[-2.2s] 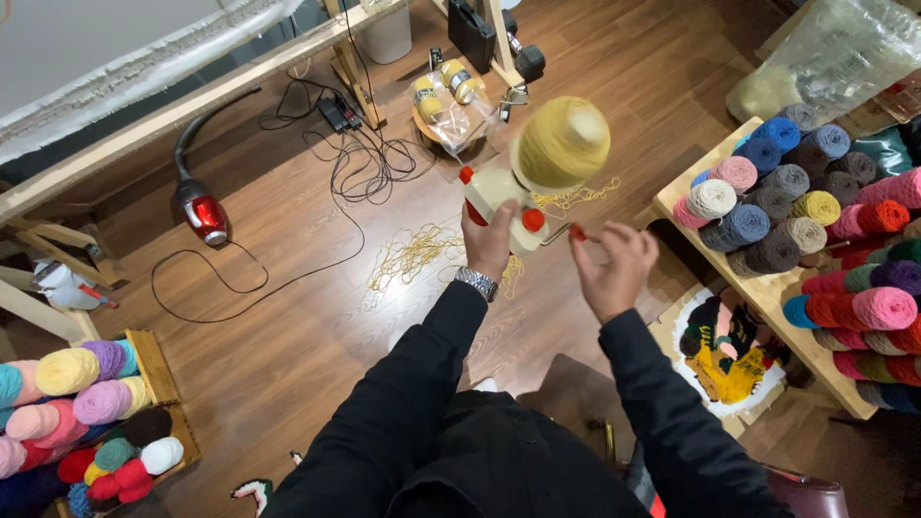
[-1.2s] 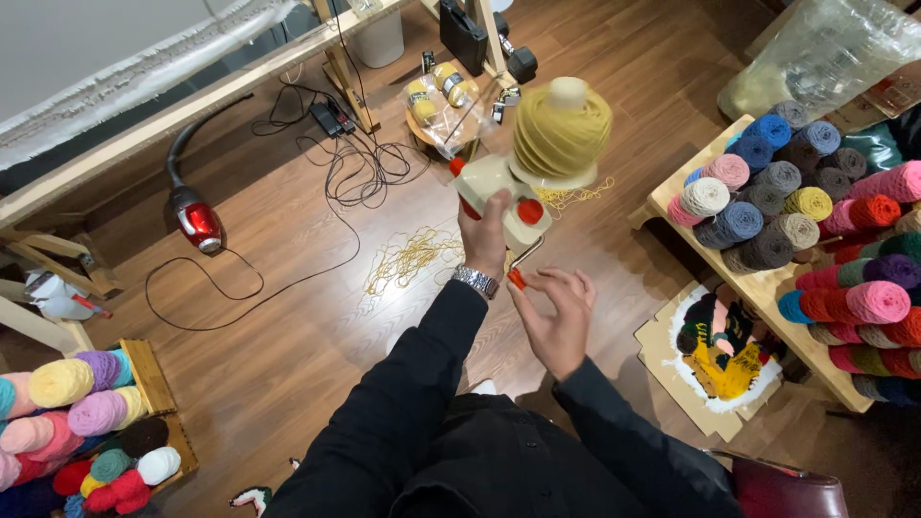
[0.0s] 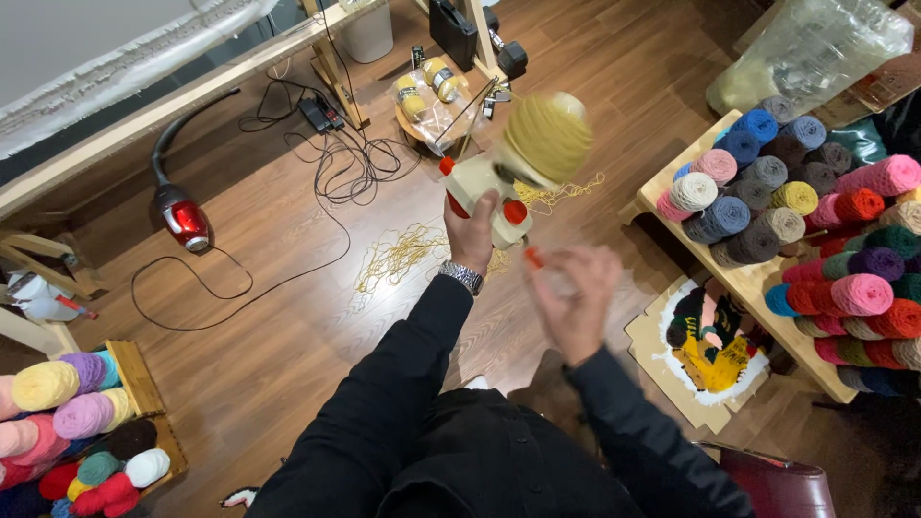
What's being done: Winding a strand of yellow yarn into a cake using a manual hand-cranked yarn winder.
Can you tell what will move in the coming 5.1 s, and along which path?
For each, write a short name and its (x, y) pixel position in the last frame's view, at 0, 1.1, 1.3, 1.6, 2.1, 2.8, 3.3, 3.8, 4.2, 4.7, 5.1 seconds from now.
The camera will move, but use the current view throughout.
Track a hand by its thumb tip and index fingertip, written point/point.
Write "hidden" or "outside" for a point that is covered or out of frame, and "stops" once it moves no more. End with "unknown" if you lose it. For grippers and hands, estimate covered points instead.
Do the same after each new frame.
right hand: (523, 267)/(537, 263) (564, 244)/(576, 242) (526, 271)/(542, 268) (520, 271)/(531, 263) (497, 291)/(508, 282) (496, 289)/(507, 281) (519, 268)/(537, 262) (552, 245)/(564, 243) (495, 286)/(506, 281) (521, 269)/(538, 269) (555, 246)/(566, 240)

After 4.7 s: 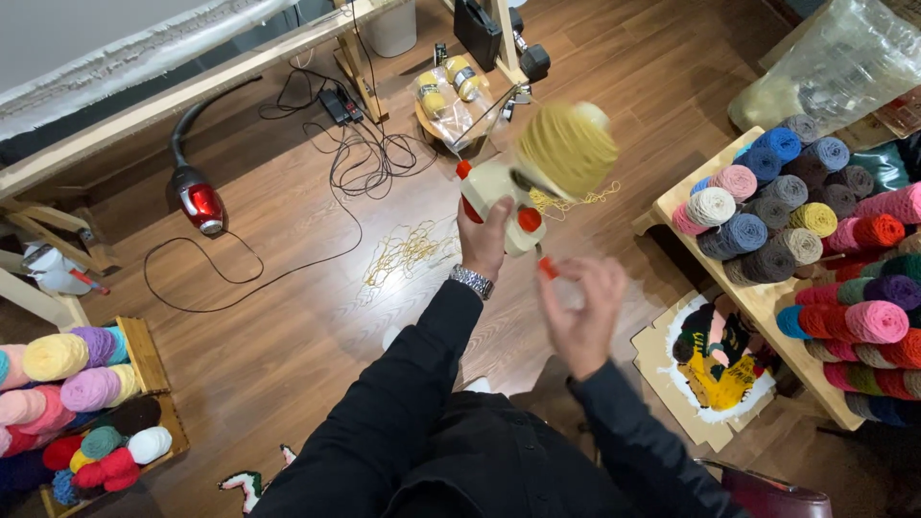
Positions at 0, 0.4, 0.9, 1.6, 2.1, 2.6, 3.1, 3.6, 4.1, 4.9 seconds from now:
hand-cranked yarn winder with yellow yarn cake: (528, 174) (534, 177) (536, 179) (529, 177) (523, 175) (524, 181) (523, 172) (502, 173) (495, 177) (517, 178)
left hand: (516, 197)/(495, 181) (528, 205)/(504, 187) (528, 203)/(504, 191) (521, 203)/(498, 191) (514, 197)/(491, 190) (517, 205)/(494, 196) (520, 203)/(496, 193) (489, 202)/(469, 186) (487, 208)/(468, 189) (502, 206)/(480, 186)
right hand: (536, 274)/(553, 276) (570, 253)/(582, 248) (515, 285)/(528, 283) (513, 285)/(529, 282) (533, 274)/(548, 274) (574, 243)/(584, 240) (523, 284)/(534, 276) (493, 296)/(504, 292) (552, 253)/(566, 249) (550, 272)/(560, 268)

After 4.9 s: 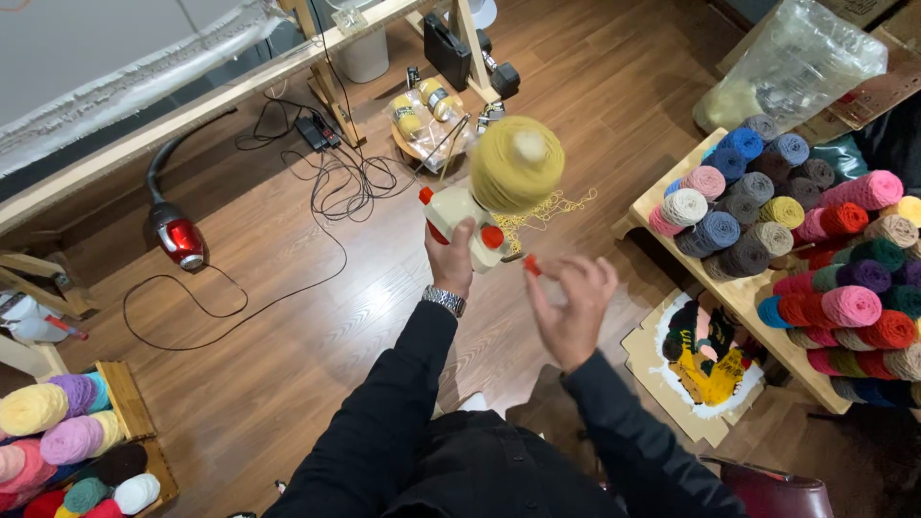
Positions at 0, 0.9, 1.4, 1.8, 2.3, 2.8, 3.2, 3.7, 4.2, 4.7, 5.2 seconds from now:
right hand: (527, 277)/(535, 271) (486, 301)/(497, 301) (541, 252)/(550, 249) (494, 289)/(498, 287) (517, 269)/(527, 265) (540, 252)/(548, 247) (479, 295)/(487, 291) (522, 262)/(534, 258) (533, 256)/(543, 252) (498, 297)/(508, 288) (491, 300)/(504, 296)

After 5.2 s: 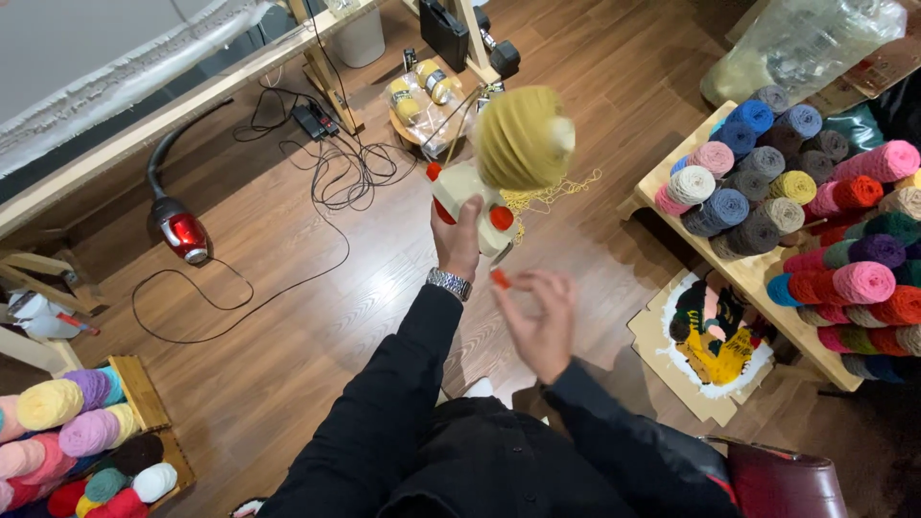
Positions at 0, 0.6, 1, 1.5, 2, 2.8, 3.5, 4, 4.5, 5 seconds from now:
hand-cranked yarn winder with yellow yarn cake: (494, 173) (488, 181) (488, 186) (488, 181) (483, 178) (478, 178) (477, 188) (477, 188) (483, 189) (479, 195)
left hand: (485, 192)/(463, 183) (477, 201)/(455, 198) (478, 203)/(456, 202) (479, 198)/(459, 197) (471, 198)/(454, 191) (469, 201)/(448, 195) (469, 209)/(449, 209) stops
right hand: (493, 291)/(506, 287) (526, 258)/(538, 258) (502, 276)/(508, 270) (482, 300)/(493, 293) (538, 239)/(551, 237) (535, 239)/(544, 233) (529, 248)/(540, 242) (486, 289)/(495, 282) (482, 294)/(492, 287) (530, 256)/(541, 254)

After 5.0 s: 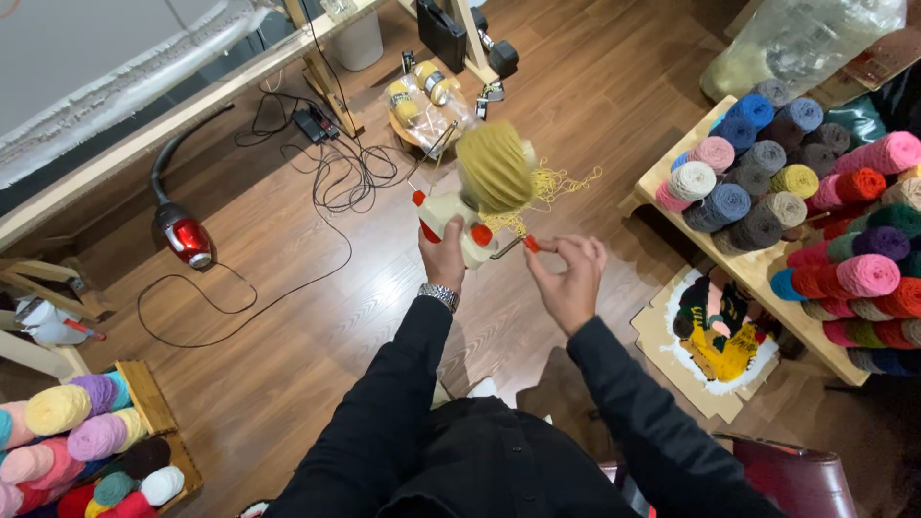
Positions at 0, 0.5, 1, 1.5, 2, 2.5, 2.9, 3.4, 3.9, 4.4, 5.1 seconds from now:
hand-cranked yarn winder with yellow yarn cake: (473, 194) (485, 196) (477, 193) (472, 191) (477, 197) (487, 191) (484, 200) (489, 198) (482, 193) (487, 200) (490, 203)
left hand: (465, 210)/(445, 208) (474, 213)/(455, 212) (469, 203)/(449, 203) (461, 208)/(442, 208) (468, 215)/(449, 213) (477, 206)/(456, 209) (475, 214)/(457, 216) (478, 218)/(457, 219) (471, 208)/(451, 207) (478, 222)/(457, 222) (479, 216)/(461, 216)
right hand: (526, 253)/(536, 251) (507, 277)/(513, 269) (467, 301)/(477, 295) (509, 263)/(519, 259) (512, 263)/(518, 257) (473, 301)/(482, 292) (530, 259)/(539, 255) (473, 303)/(480, 296) (514, 267)/(525, 263) (521, 264)/(532, 261) (502, 284)/(508, 278)

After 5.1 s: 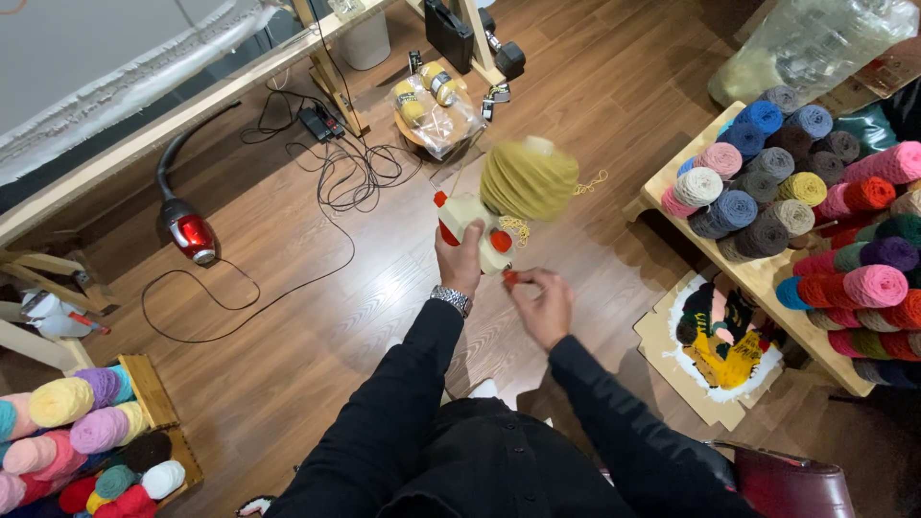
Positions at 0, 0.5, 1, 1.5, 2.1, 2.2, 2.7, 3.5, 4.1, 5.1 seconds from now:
right hand: (508, 286)/(514, 280) (486, 307)/(499, 304) (535, 265)/(545, 262) (496, 299)/(504, 296) (479, 308)/(492, 303) (476, 311)/(487, 303) (535, 275)/(545, 276) (530, 275)/(541, 274) (515, 278)/(522, 275) (534, 263)/(543, 264)

